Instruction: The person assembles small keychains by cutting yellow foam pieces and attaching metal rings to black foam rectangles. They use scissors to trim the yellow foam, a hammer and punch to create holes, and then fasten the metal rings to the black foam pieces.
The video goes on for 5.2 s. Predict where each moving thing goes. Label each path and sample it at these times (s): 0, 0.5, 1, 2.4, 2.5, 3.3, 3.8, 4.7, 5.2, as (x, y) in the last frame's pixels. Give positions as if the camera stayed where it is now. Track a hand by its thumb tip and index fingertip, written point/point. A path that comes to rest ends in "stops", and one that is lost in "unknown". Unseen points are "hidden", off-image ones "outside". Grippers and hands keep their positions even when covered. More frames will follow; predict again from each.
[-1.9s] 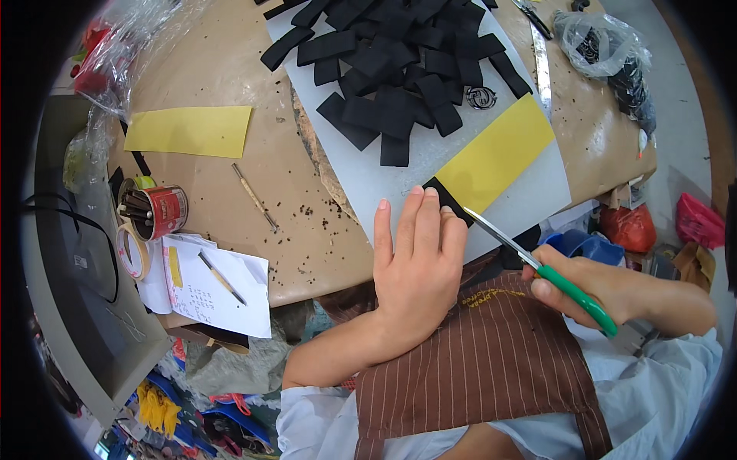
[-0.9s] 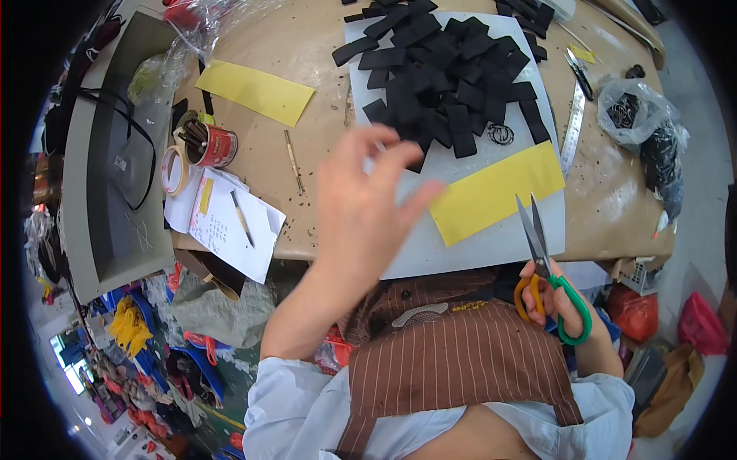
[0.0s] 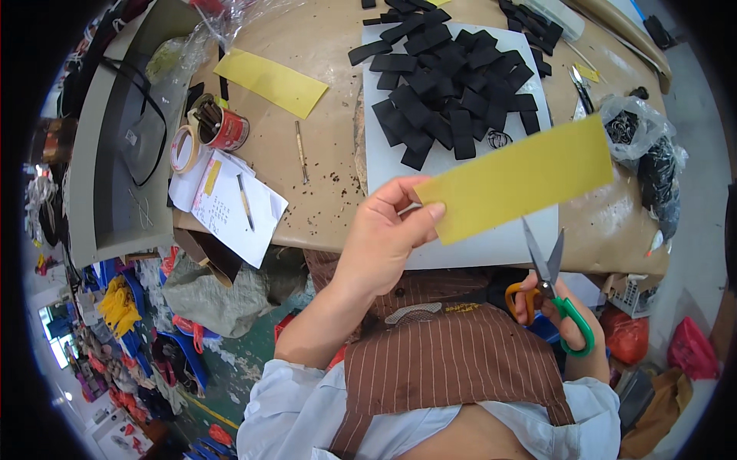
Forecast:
green and orange scissors: (549, 292) (516, 266) (508, 262) (507, 249) (507, 249) (519, 224) (608, 218) (599, 227) (599, 227)
large yellow foam strip: (516, 178) (533, 150) (532, 147) (522, 143) (521, 144) (512, 179) stops
small yellow foam rectangle: hidden hidden hidden hidden hidden (447, 176) (442, 181) (406, 223) (429, 198)
small yellow foam scrap: (586, 72) (586, 72) (586, 72) (586, 72) (586, 72) (586, 72) (586, 72) (580, 74) (440, 40)
left hand: (439, 202)/(438, 182) (455, 185)/(447, 159) (453, 184)/(442, 156) (455, 175)/(444, 152) (454, 176)/(444, 153) (443, 169)/(439, 155) (424, 173)/(425, 155) (386, 230)/(378, 203) (405, 216)/(407, 199)
right hand: (565, 323)/(520, 279) (515, 313)/(491, 244) (501, 311)/(486, 235) (479, 291)/(486, 239) (479, 290)/(487, 239) (510, 247)/(501, 217) (605, 230)/(619, 206) (587, 84)/(581, 77) (460, 36)/(448, 29)

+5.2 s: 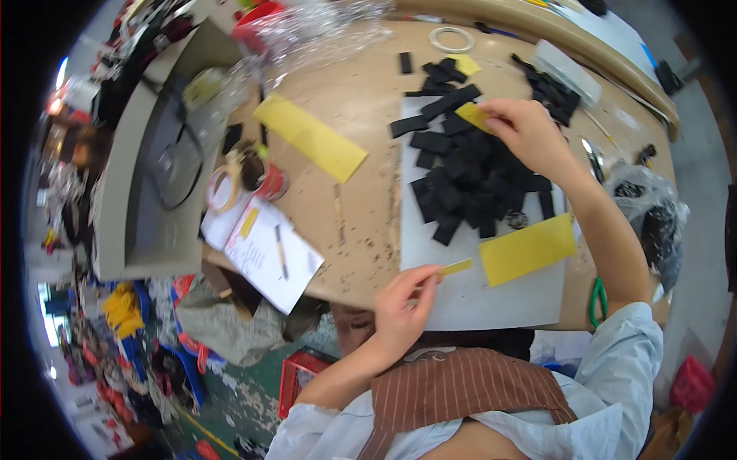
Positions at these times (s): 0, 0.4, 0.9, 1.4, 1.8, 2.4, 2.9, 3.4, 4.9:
large yellow foam strip: (527, 250) (527, 250) (526, 256) (592, 228) (607, 226) (620, 246) (631, 250) (596, 238) (591, 240)
small yellow foam scrap: (473, 116) (305, 131) (283, 130) stops
narrow yellow template strip: (249, 223) (249, 223) (249, 223) (250, 220) (271, 213) (285, 150) (269, 107) stops
left hand: (431, 282)/(434, 268) (435, 278)/(439, 263) (438, 281)/(443, 264) (253, 237)/(242, 224) (263, 241)/(261, 222) (267, 176)/(264, 157) (383, 239)/(382, 207) (425, 277)/(427, 242) (435, 273)/(438, 252)
right hand: (492, 117)/(482, 108) (358, 147)/(331, 117) (554, 271)/(553, 242) (616, 246)/(613, 231) (629, 245)/(631, 230) (638, 268)/(639, 257) (642, 275)/(646, 262) (613, 260)/(621, 242) (626, 207)/(629, 198)

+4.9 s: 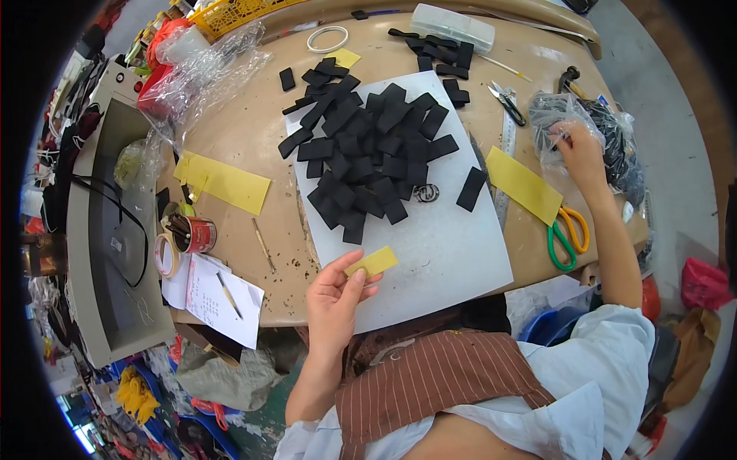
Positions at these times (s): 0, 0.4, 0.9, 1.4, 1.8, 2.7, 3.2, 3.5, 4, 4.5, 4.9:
small yellow foam rectangle: (373, 262) (381, 259) (384, 260) (392, 260) (378, 248) (378, 248) (378, 248) (378, 248) (378, 248) (398, 248) (407, 280)
dark metal ring ornament: hidden hidden (575, 146) (436, 251) (416, 297) (418, 291) (413, 295) (417, 287) (424, 258) (434, 255) (415, 279)
left hand: (360, 273)/(359, 251) (368, 270)/(369, 249) (366, 271)/(370, 249) (386, 274)/(381, 247) (404, 303)/(402, 289) (406, 300)/(400, 291) (410, 297)/(405, 292) (417, 300)/(417, 300) (390, 271)/(379, 261) (389, 261)/(381, 255) (387, 279)/(393, 250)
right hand: (557, 136)/(557, 126) (551, 144)/(555, 130) (569, 143)/(569, 132) (455, 251)/(447, 236) (427, 298)/(415, 280) (419, 314)/(410, 280) (413, 306)/(416, 297) (425, 299)/(407, 273) (431, 276)/(421, 238) (442, 271)/(437, 225) (429, 290)/(413, 249)

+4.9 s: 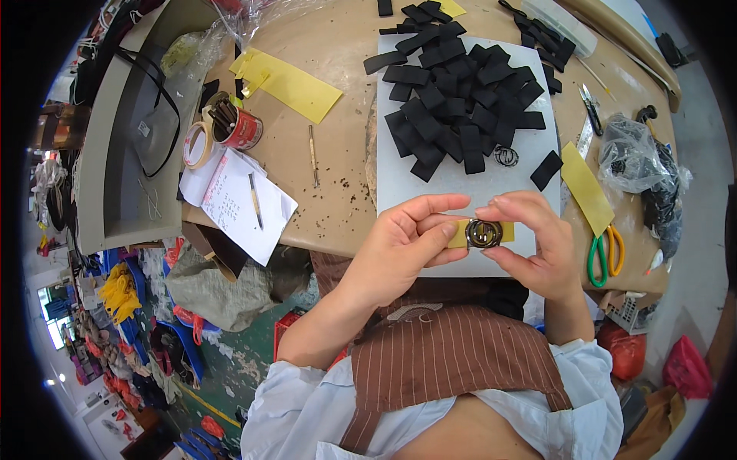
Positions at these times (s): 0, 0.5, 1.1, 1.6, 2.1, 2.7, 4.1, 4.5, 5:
small yellow foam rectangle: (474, 232) (470, 239) (469, 212) (474, 235) stops
dark metal ring ornament: (484, 233) (482, 238) (500, 239) (485, 235) (485, 232) (481, 233) stops
left hand: (452, 225)/(463, 199) (435, 219)/(457, 204) (452, 227)/(457, 209) (444, 225)/(461, 214) (438, 225)/(458, 211) (443, 233)/(456, 216) (461, 234)/(461, 215) (461, 234)/(461, 218) (457, 229)/(460, 219)
right hand: (488, 251)/(497, 200) (486, 254)/(486, 206) (497, 255)/(507, 211) (488, 250)/(483, 209) (488, 248)/(485, 203) (485, 250)/(481, 206) (482, 250)/(474, 208) stops

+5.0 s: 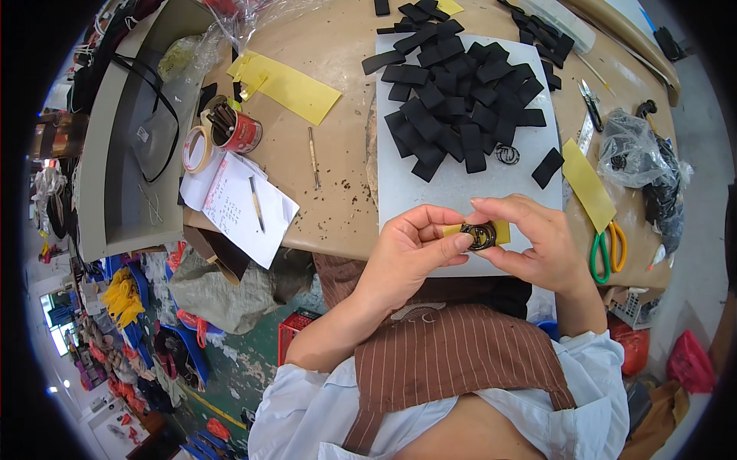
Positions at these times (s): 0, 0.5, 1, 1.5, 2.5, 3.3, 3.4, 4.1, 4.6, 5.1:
small yellow foam rectangle: (476, 233) (479, 234) (484, 238) (479, 234) (480, 231) (447, 294) (446, 290) (463, 285) (486, 303) (478, 241)
dark metal ring ornament: (478, 235) (483, 234) (490, 237) (484, 235) (483, 232) (445, 306) (444, 302) (461, 294) (486, 313) (479, 248)
left hand: (459, 229)/(462, 219) (419, 202)/(452, 212) (455, 233)/(458, 212) (464, 236)/(450, 205) (463, 233)/(448, 202) (428, 297)/(386, 271) (429, 291)/(386, 268) (443, 287)/(409, 269) (467, 307)/(440, 293) (463, 251)/(445, 214)
right hand: (485, 252)/(475, 203) (491, 250)/(483, 198) (491, 252)/(489, 204) (485, 250)/(479, 206) (485, 249)/(481, 204) (466, 307)/(483, 284) (463, 302)/(482, 280) (470, 290)/(496, 275) (490, 301)/(510, 288) (487, 256)/(494, 238)

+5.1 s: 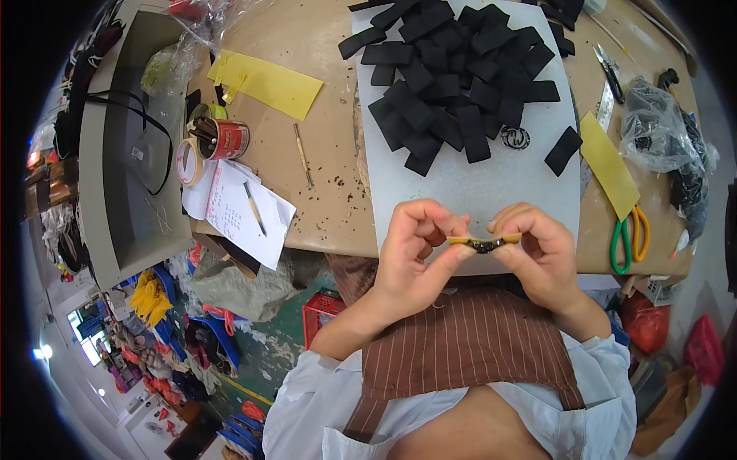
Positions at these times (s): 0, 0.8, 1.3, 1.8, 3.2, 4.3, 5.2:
small yellow foam rectangle: (484, 239) (469, 227) (470, 227) (461, 205) stops
dark metal ring ornament: (485, 246) (516, 206) (512, 199) stops
metal hole punch: (254, 209) (254, 209) (254, 209) (254, 209) (254, 209) (249, 209) (432, 178)
hammer with wooden handle: (667, 80) (667, 80) (667, 80) (667, 80) (667, 80) hidden (603, 203)
left hand: (466, 253)/(443, 215) (437, 225)/(430, 201) (439, 225)/(430, 198) (324, 182)/(305, 166) (314, 151)/(312, 144) (260, 218)/(257, 205) (441, 189)/(435, 178)
right hand: (492, 258)/(499, 238) (514, 228)/(517, 189) (491, 247)/(486, 195) (483, 220)/(476, 179) (671, 188)/(672, 164) unknown

